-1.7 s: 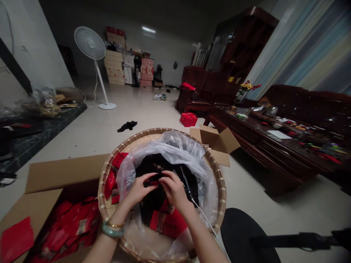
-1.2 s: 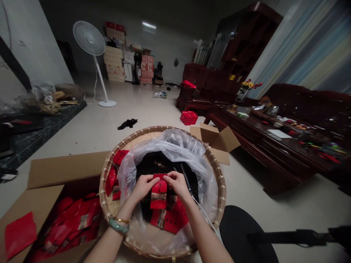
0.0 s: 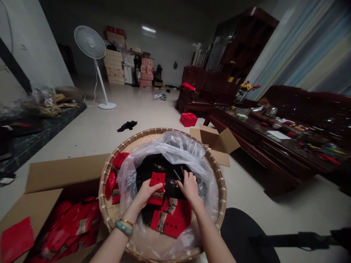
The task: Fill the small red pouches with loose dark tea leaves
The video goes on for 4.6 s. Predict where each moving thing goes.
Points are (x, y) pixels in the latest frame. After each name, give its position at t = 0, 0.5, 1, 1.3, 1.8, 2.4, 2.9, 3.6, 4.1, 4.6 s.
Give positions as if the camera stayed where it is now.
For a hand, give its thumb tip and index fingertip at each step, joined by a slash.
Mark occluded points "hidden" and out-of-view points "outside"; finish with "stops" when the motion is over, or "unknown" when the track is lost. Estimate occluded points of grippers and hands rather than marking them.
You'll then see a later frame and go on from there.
small red tea pouch: (157, 188) (158, 189) (158, 195) (157, 195) (155, 196) (154, 196) (154, 196) (154, 197) (155, 197) (154, 192)
black handheld heat sealer: (183, 179) (182, 178) (170, 183) (170, 182) (168, 182) (167, 182) (167, 182) (167, 184) (168, 184) (178, 181)
left hand: (164, 184)/(162, 182) (164, 185)/(163, 183) (167, 190)/(165, 186) (159, 175)/(162, 176) (158, 175)/(158, 179) (157, 175)/(159, 178) (157, 175)/(158, 179) (158, 177)/(157, 181) (162, 187)/(162, 180) (158, 179)/(157, 178)
right hand: (179, 180)/(183, 171) (179, 184)/(178, 173) (171, 187)/(167, 181) (169, 185)/(165, 180) (167, 185)/(163, 180) (166, 185)/(163, 180) (166, 186)/(162, 180) (165, 187)/(161, 182) (168, 189)/(165, 182) (176, 183)/(177, 175)

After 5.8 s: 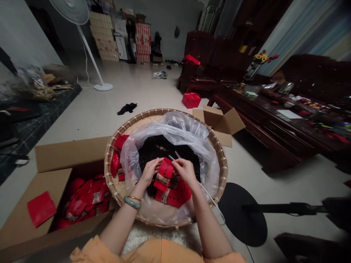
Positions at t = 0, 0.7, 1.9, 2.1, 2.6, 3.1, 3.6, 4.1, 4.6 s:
stack of empty red pouches: (173, 194) (173, 194) (169, 186) (166, 187) (165, 189) stops
left hand: (161, 159)/(165, 161) (161, 189)/(160, 189) (163, 167)/(161, 159) (162, 168)/(162, 159) (158, 169)/(157, 169) (164, 173)/(162, 167) (166, 164)/(166, 160) (162, 162)/(161, 159) (163, 163)/(162, 159)
right hand: (173, 161)/(173, 164) (178, 159)/(176, 157) (170, 174)/(172, 162) (169, 175)/(171, 161) (170, 177)/(173, 163) (178, 166)/(180, 158) (178, 164)/(179, 152) (173, 168)/(175, 154) (175, 167)/(174, 154)

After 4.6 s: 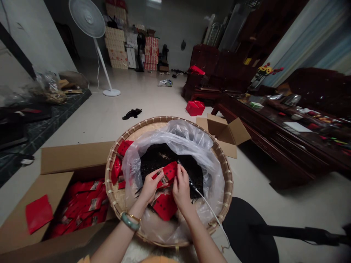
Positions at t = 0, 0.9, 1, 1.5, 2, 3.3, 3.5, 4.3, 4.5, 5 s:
small red tea pouch: (167, 175) (168, 181) (168, 181) (167, 176) (155, 167) (149, 165) stops
handful of dark tea leaves: hidden hidden hidden hidden hidden hidden hidden hidden (164, 161) (173, 164)
left hand: (165, 172)/(164, 168) (162, 170)/(167, 174) (162, 170)/(167, 175) (166, 183)/(168, 165) (158, 172)/(154, 160) (155, 168)/(147, 159) stops
right hand: (178, 178)/(177, 164) (171, 180)/(167, 182) (172, 180)/(166, 182) (174, 170)/(164, 172) (182, 177)/(183, 164) (161, 168)/(159, 162) (167, 165)/(166, 157) (157, 169)/(159, 156) (158, 169)/(156, 163) (175, 157)/(172, 157)

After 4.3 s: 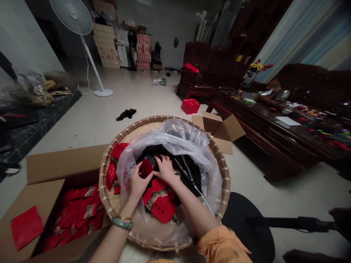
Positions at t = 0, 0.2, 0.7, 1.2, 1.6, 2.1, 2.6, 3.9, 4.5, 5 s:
small red tea pouch: (146, 168) (146, 169) (147, 169) (153, 171) (154, 173) (153, 172) (151, 174) stops
handful of dark tea leaves: hidden (161, 162) (170, 165) (171, 163) (163, 164) (159, 169) hidden hidden hidden hidden
left hand: (152, 171)/(143, 162) (151, 171)/(143, 162) (153, 172)/(144, 163) (152, 176)/(150, 164) (156, 177)/(153, 165) stops
right hand: (153, 171)/(155, 158) (155, 171)/(152, 165) (172, 157)/(168, 158) (177, 154)/(169, 155) (171, 153)/(161, 152) (162, 161)/(155, 154) (166, 157)/(158, 153) (181, 182)/(177, 177) (160, 168)/(161, 161) (161, 169)/(155, 161)

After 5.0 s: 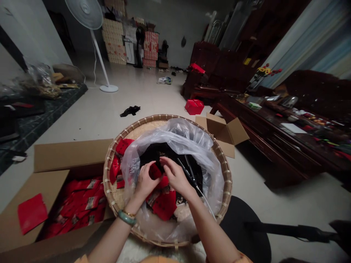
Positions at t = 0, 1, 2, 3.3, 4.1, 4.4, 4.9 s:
small red tea pouch: (156, 172) (160, 168) (162, 179) (161, 179) (162, 185) (162, 186) (161, 183)
left hand: (160, 174)/(155, 162) (161, 173)/(155, 161) (164, 173)/(166, 175) (167, 185)/(164, 178) (168, 195)/(166, 181) (168, 197)/(166, 182) (168, 189)/(165, 178)
right hand: (166, 167)/(160, 158) (168, 165)/(166, 167) (167, 177)/(170, 181) (165, 180)/(164, 172) (169, 192)/(169, 190) (170, 189)/(171, 187) (171, 172)/(169, 166)

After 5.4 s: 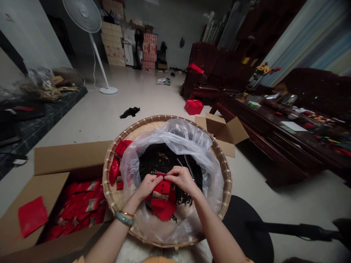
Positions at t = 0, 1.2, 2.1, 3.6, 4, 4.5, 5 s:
black handheld heat sealer: (188, 168) (185, 168) (166, 173) stops
small red tea pouch: (161, 188) (156, 183) (157, 186) (155, 187) (155, 188) (156, 188) (158, 184)
left hand: (164, 178)/(161, 188) (164, 177)/(164, 175) (157, 168)/(161, 168) (155, 167)/(159, 168) (155, 167)/(159, 167) (155, 167)/(159, 167) (161, 174)/(162, 172)
right hand: (164, 177)/(165, 178) (183, 171)/(185, 159) (167, 175)/(163, 171) (165, 176)/(161, 172) (165, 176)/(161, 172) (165, 176)/(161, 173) (166, 174)/(163, 170)

